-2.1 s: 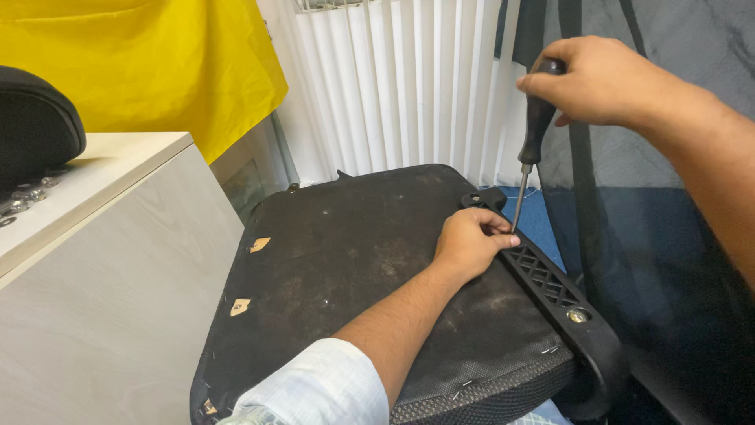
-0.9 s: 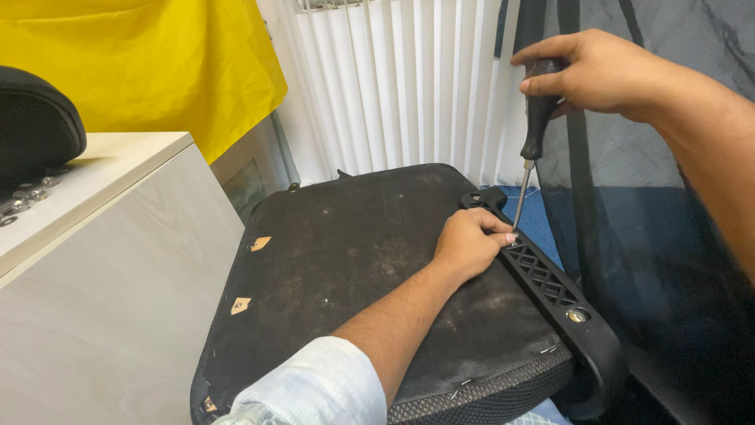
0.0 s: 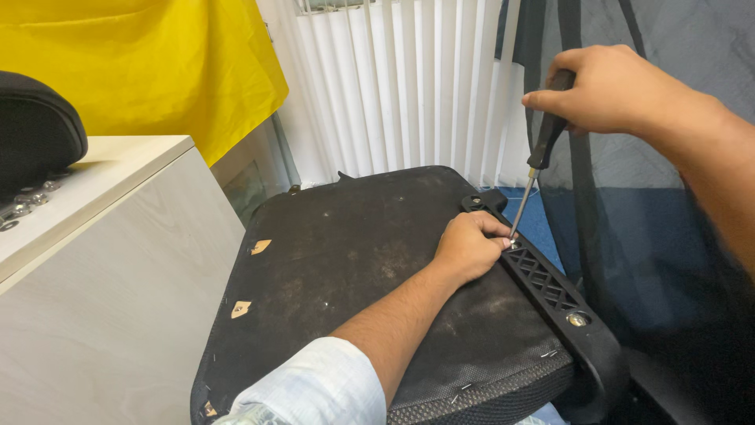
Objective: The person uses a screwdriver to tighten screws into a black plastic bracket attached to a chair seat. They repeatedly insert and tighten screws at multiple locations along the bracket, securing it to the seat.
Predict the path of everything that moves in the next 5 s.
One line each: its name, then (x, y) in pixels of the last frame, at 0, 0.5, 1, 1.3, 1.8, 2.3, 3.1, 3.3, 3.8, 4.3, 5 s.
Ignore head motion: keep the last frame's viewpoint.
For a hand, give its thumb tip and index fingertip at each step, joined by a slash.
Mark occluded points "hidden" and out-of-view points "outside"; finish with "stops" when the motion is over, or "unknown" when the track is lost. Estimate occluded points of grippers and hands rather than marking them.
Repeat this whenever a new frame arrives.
black-handled screwdriver: (540, 155) (527, 145) (526, 144) (533, 148) (530, 148) (531, 147) (538, 151) (537, 148) (532, 148) (547, 149) (534, 148)
right hand: (533, 102)/(562, 96) (522, 96)/(520, 66) (520, 86)/(526, 55) (526, 97)/(544, 87) (506, 98)/(537, 76) (518, 101)/(540, 78) (540, 82)/(551, 76) (521, 82)/(526, 49) (529, 80)/(513, 57) (553, 84)/(555, 74) (523, 90)/(524, 57)

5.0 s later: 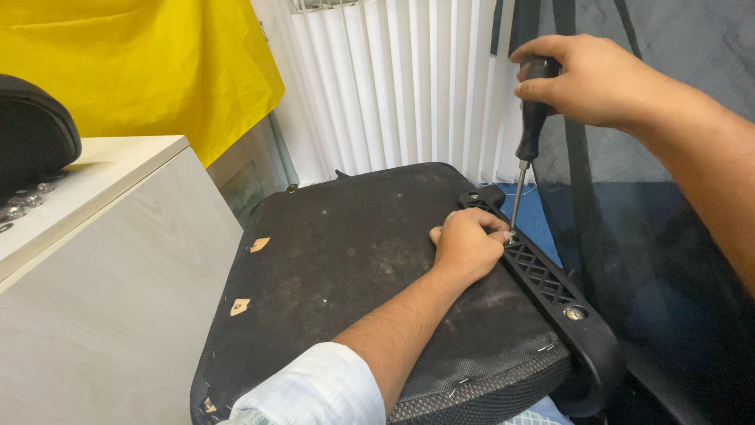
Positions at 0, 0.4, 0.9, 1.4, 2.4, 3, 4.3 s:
right hand: (517, 86)/(518, 54) (518, 75)/(510, 68) (526, 78)/(533, 70) (534, 92)/(563, 87) (524, 83)/(536, 73) (522, 88)/(540, 85) (488, 92)/(516, 63)

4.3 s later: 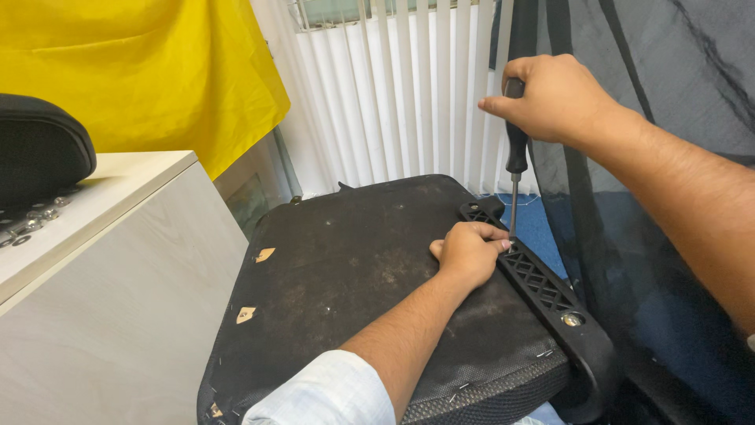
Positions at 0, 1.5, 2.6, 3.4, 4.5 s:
black-handled screwdriver: (517, 158) (531, 152) (527, 151) (626, 218) hidden
silver screw: (511, 243) (509, 238) (508, 239) (501, 244) (488, 248)
left hand: (508, 243)/(505, 243) (514, 244)/(505, 242) (513, 244)/(505, 239) (497, 233)/(499, 228) (485, 236)/(487, 237)
right hand: (486, 104)/(513, 77) (525, 97)/(546, 89) (529, 87)/(531, 87) (588, 134)/(583, 140) (500, 218)/(507, 238)

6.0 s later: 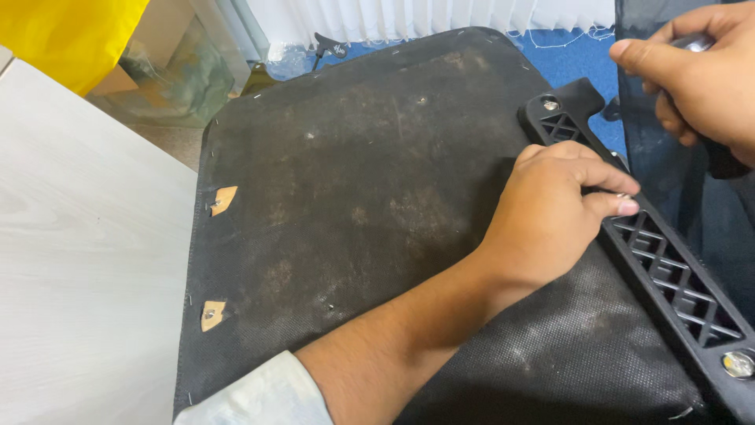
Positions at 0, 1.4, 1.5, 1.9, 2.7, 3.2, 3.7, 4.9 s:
black-handled screwdriver: (722, 148) (743, 47) (736, 46) (741, 25) (754, 34) (736, 32) (742, 35) (750, 29)
silver screw: (625, 198) (635, 210) (636, 209) (633, 205) (636, 205) (640, 200) stops
left hand: (631, 204)/(627, 194) (633, 211)/(643, 196) (641, 220)/(641, 198) (639, 211)/(629, 194) (644, 215)/(630, 195) (647, 209)/(631, 193) (638, 211)/(637, 189) (648, 216)/(625, 204)
right hand: (617, 49)/(646, 80) outside outside outside outside outside outside outside

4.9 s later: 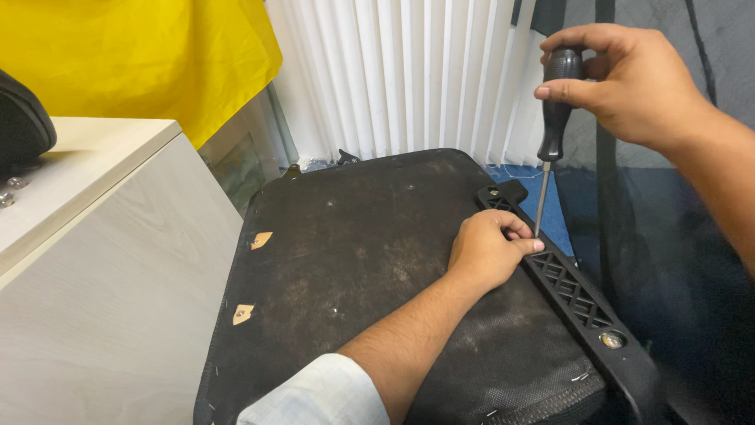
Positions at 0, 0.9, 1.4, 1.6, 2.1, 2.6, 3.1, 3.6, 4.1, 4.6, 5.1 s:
black-handled screwdriver: (552, 144) (552, 139) (540, 145) (546, 141) (568, 139) (567, 142) (568, 138) (567, 140) (554, 142) (560, 134) (563, 139)
right hand: (544, 93)/(545, 51) (532, 102)/(552, 47) (545, 90)/(524, 55) (545, 86)/(528, 53) (584, 84)/(565, 39) (583, 86)/(563, 48) (581, 82)/(566, 43) (581, 81)/(567, 44) (557, 90)/(543, 55) (564, 81)/(553, 43) (571, 84)/(557, 46)

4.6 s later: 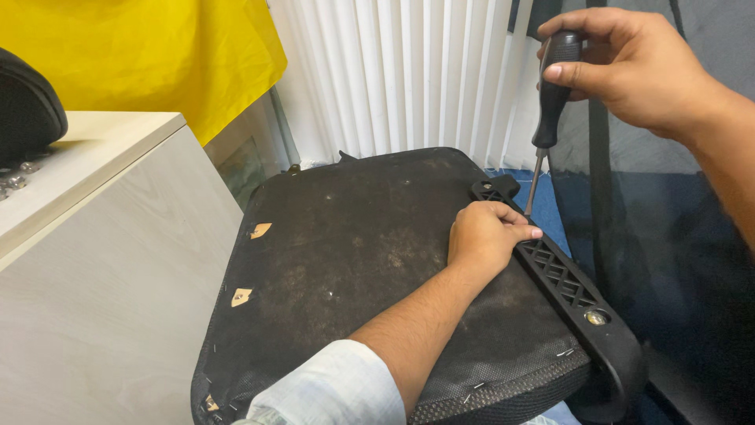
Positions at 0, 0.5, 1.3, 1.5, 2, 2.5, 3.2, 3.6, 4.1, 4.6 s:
black-handled screwdriver: (547, 126) (550, 131) (539, 136) (542, 137) (543, 134) (547, 136) (552, 139) (547, 136) (549, 136) (570, 135)
right hand: (550, 76)/(539, 42) (556, 79)/(543, 44) (521, 88)/(528, 65) (535, 80)/(538, 61) (525, 83)/(530, 56) (537, 80)/(536, 61) (543, 77)/(556, 72) (541, 86)/(549, 59) (556, 72)/(543, 54) (579, 62)/(580, 63)

